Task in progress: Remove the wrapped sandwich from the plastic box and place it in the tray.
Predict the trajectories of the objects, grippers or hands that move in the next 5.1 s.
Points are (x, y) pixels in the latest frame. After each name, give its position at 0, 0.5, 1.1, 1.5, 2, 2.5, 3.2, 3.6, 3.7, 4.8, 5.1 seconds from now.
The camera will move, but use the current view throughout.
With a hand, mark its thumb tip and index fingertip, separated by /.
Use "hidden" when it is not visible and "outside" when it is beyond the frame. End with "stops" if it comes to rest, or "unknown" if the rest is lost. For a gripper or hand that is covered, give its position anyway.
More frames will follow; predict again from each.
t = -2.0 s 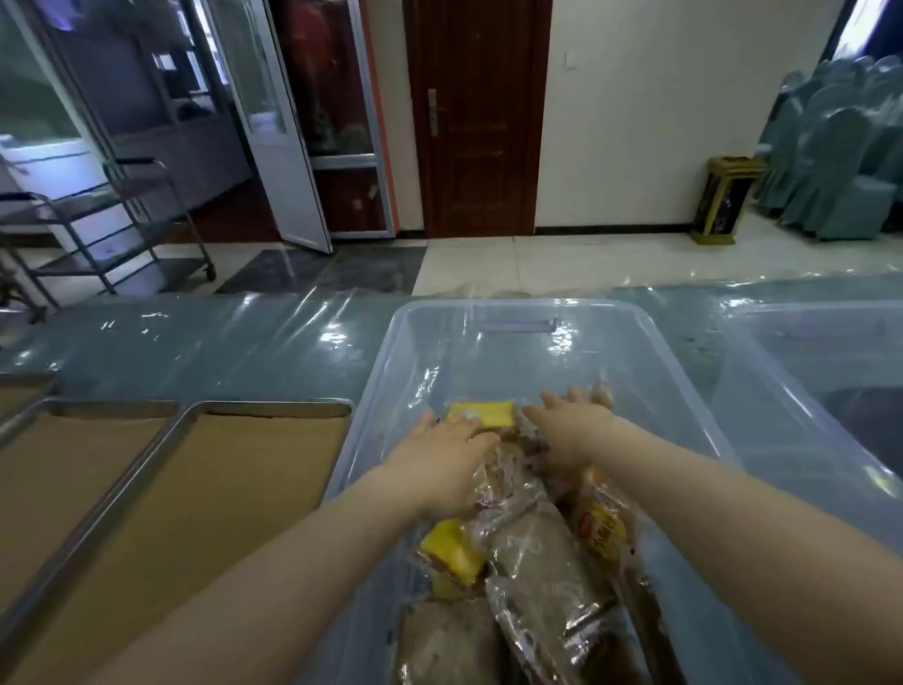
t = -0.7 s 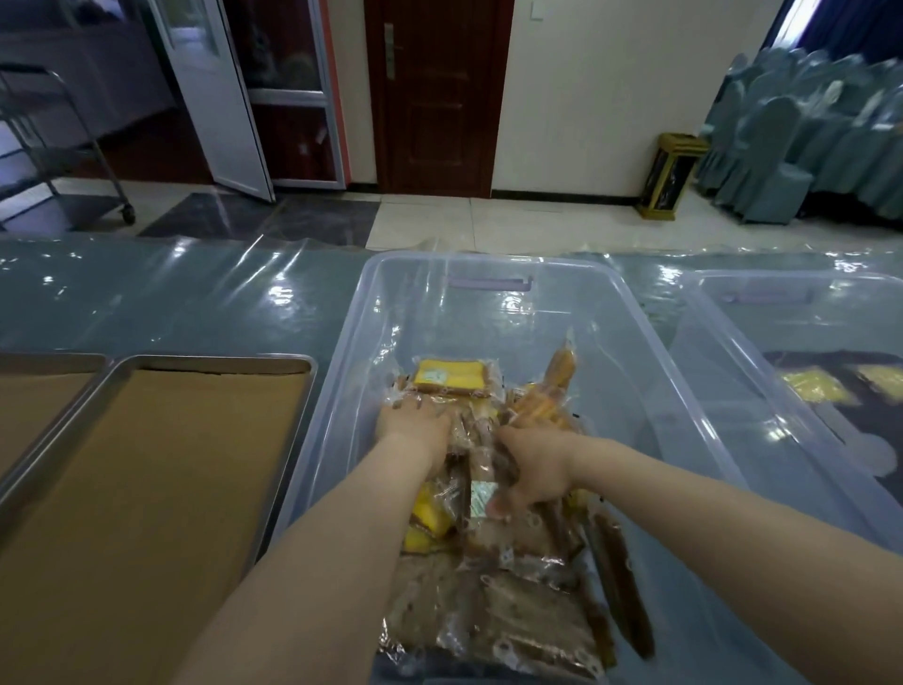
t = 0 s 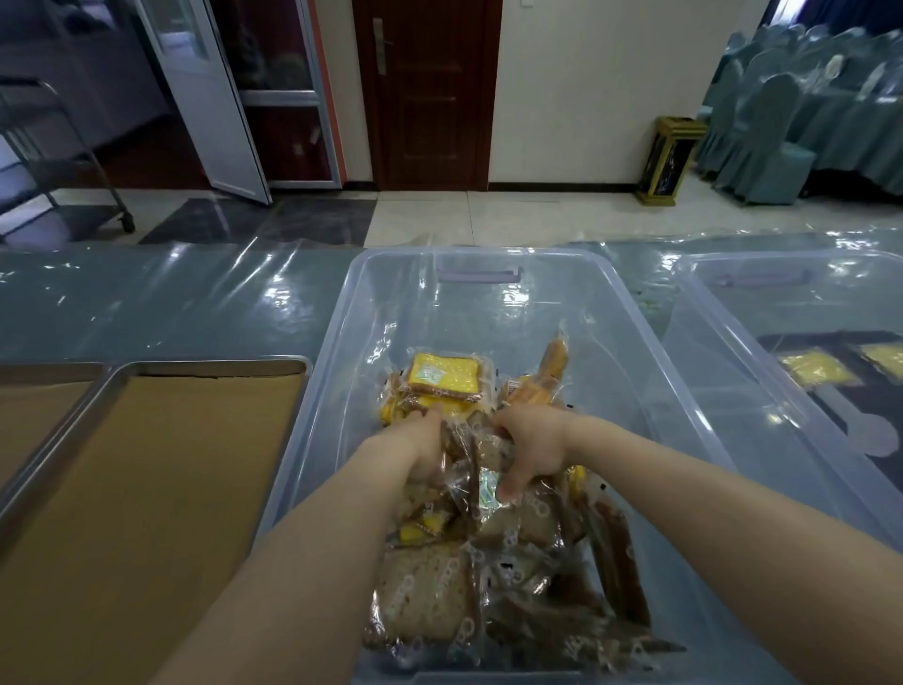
bunch of wrapped brown sandwiches: (451, 449) (460, 392) (419, 382) (411, 303) (412, 353) (434, 333) (272, 338) outside outside (53, 626) outside
bunch of wrapped brown sandwiches with label: (511, 497) (516, 448) (539, 395) (507, 527) (512, 585) (517, 595) (414, 469) (3, 463) outside (111, 575) (63, 604)
left hand: (433, 477)/(439, 397) (457, 415)/(437, 379) (443, 374)/(407, 344) (424, 328)/(378, 290) (423, 346)/(387, 325) (392, 364)/(412, 317) (235, 405)/(206, 330) outside outside outside outside
right hand: (493, 497)/(501, 449) (504, 448)/(513, 404) (542, 386)/(546, 352) (501, 524)/(500, 473) (505, 579)/(474, 500) (526, 595)/(484, 516) (462, 487)/(431, 437) (90, 485)/(23, 469) (45, 536)/outside outside/(106, 584) (16, 669)/(67, 568)

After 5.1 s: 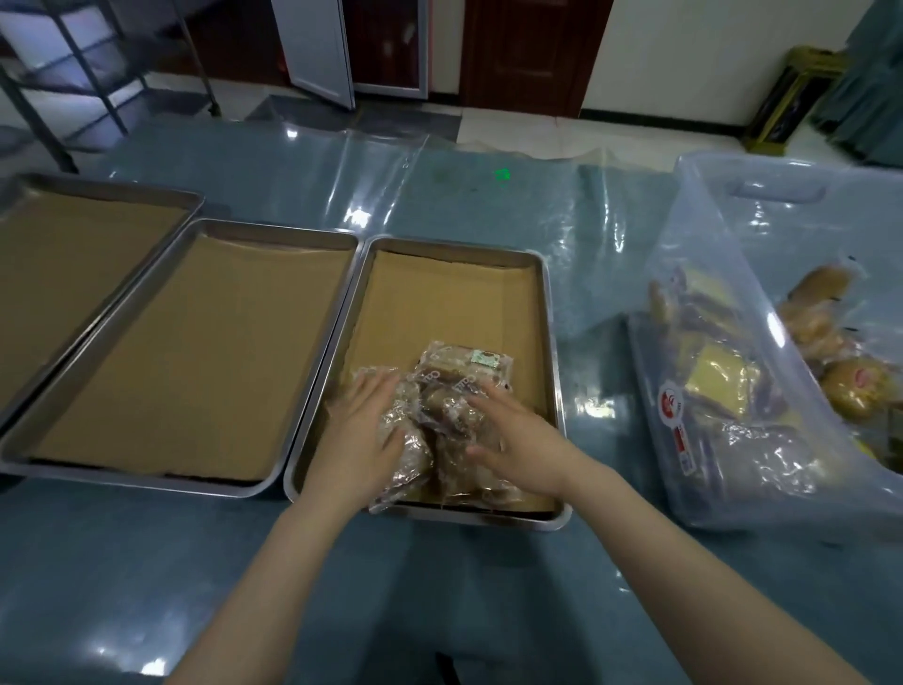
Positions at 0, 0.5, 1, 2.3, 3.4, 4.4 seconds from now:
bunch of wrapped brown sandwiches with label: (466, 410) (472, 469) stops
wrapped brown sandwich: (792, 450) (792, 450) (792, 450) (792, 450) (786, 470) (675, 319)
pair of wrapped brown sandwiches: outside outside outside outside (902, 361) (793, 292)
left hand: (408, 421)/(399, 360) (669, 360)/(682, 297) outside/(899, 332) outside/(865, 362) (788, 424)/(792, 415) (623, 252)/(635, 249)
right hand: (459, 445)/(461, 384) (742, 359)/(721, 308) outside outside/(842, 428) outside (901, 316)/(885, 283)

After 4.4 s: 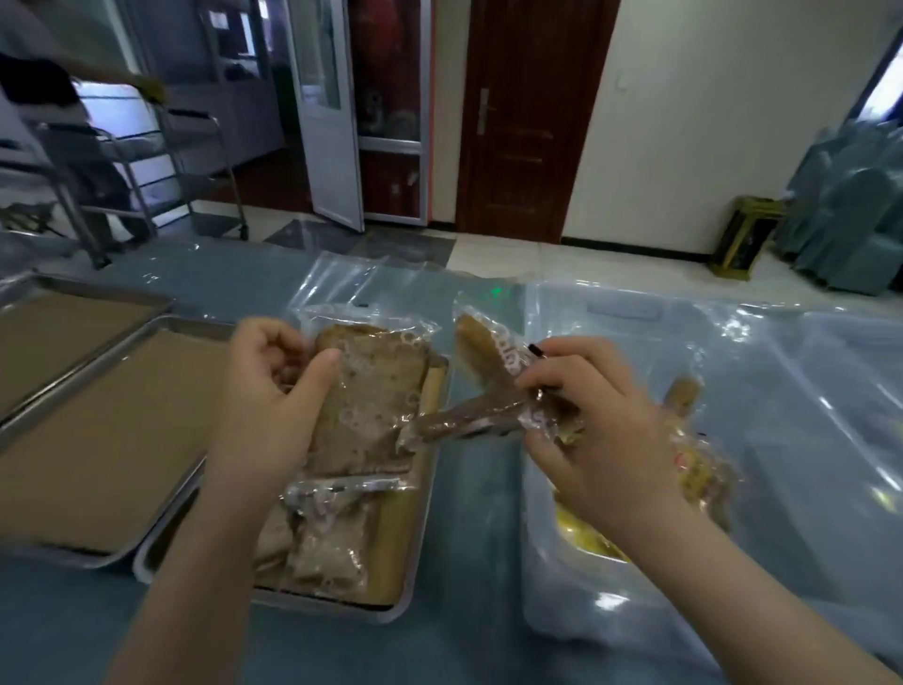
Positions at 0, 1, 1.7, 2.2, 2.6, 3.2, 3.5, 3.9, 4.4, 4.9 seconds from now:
wrapped brown sandwich: (364, 398) (269, 489) (258, 468) stops
pair of wrapped brown sandwiches: (487, 384) (345, 468) (352, 468) stops
pair of wrapped yellow sandwiches: (593, 476) (593, 476) (593, 476) (593, 476) (593, 476) (593, 476) (593, 476) (593, 476) (595, 487) (603, 503)
bunch of wrapped yellow sandwiches with label: (658, 549) (658, 549) (658, 549) (658, 549) (658, 549) (644, 551) (642, 477) (677, 417) (675, 406) (682, 414)
left hand: (335, 348)/(309, 345) (246, 465)/(239, 423) (435, 403)/(449, 344) (682, 473)/(646, 365) (640, 475)/(630, 384) (631, 473)/(617, 395) (631, 474)/(617, 401) (612, 418)/(610, 420) (594, 500)/(558, 472) (605, 520)/(567, 470)
right hand: (528, 403)/(520, 378) (340, 554)/(322, 484) (520, 415)/(511, 386) (739, 514)/(707, 481) (750, 612)/(646, 528) (657, 560)/(625, 487) (669, 455)/(653, 445) (714, 407)/(698, 390) stops

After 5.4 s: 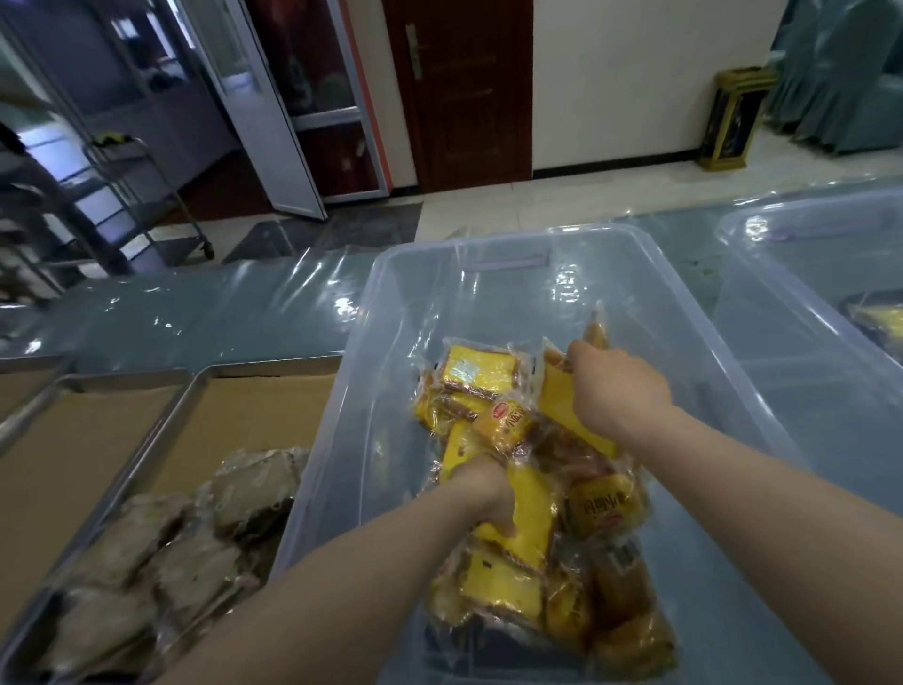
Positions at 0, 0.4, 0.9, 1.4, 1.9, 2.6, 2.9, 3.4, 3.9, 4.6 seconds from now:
pair of wrapped yellow sandwiches: (511, 508) (506, 438) (432, 284) (411, 282) (415, 285) (408, 283) (301, 304) outside outside outside
bunch of wrapped yellow sandwiches with label: (567, 398) (562, 368) (524, 313) (481, 350) (491, 348) (537, 350) (500, 296) (127, 342) (32, 499) (28, 537)
left hand: (514, 525)/(487, 481) (474, 425)/(481, 386) (423, 305)/(403, 256) (413, 309)/(383, 261) (413, 310)/(390, 266) (423, 276)/(379, 239) (331, 285)/(274, 246) outside outside outside
right hand: (600, 376)/(580, 367) (606, 368)/(585, 346) (545, 330)/(527, 308) (465, 452)/(464, 373) (494, 384)/(485, 360) (573, 329)/(563, 338) (544, 286)/(534, 309) (113, 333)/(89, 344) outside outside

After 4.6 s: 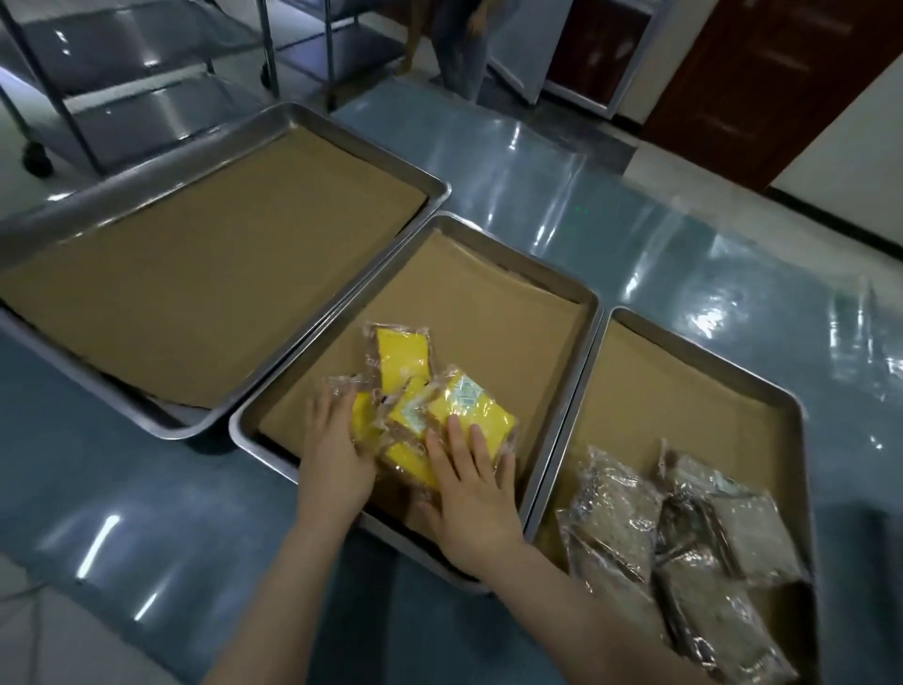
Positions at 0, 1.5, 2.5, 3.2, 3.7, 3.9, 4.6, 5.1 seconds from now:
pair of wrapped yellow sandwiches: (388, 379) hidden (364, 376) stops
bunch of wrapped yellow sandwiches with label: (463, 417) (418, 367) stops
left hand: (371, 436)/(366, 381) outside outside outside outside outside outside (902, 546)/outside
right hand: (420, 489)/(435, 423) outside outside outside outside outside outside outside

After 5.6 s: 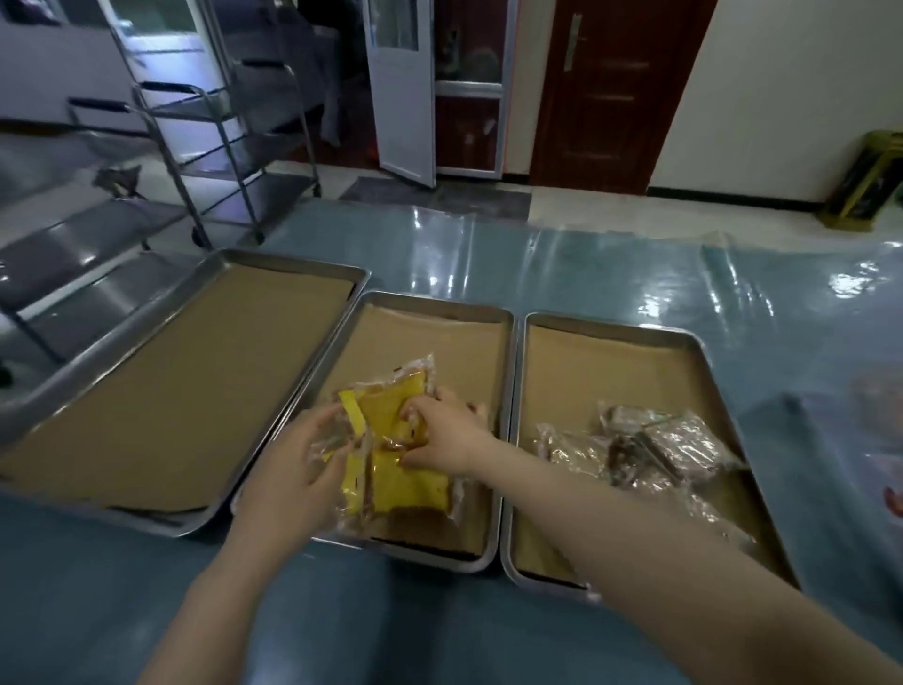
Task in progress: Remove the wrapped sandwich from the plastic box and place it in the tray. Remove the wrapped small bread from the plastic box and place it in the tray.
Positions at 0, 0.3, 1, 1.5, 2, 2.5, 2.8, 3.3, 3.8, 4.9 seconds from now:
bunch of wrapped yellow sandwiches: (398, 445) (385, 457) (527, 487) hidden hidden hidden hidden hidden hidden hidden
left hand: (347, 447)/(355, 404) (330, 464)/(339, 416) (725, 429)/(744, 365) outside outside outside outside outside outside outside
right hand: (396, 459)/(400, 410) (410, 468)/(423, 397) (814, 439)/(800, 376) outside outside outside outside outside outside outside

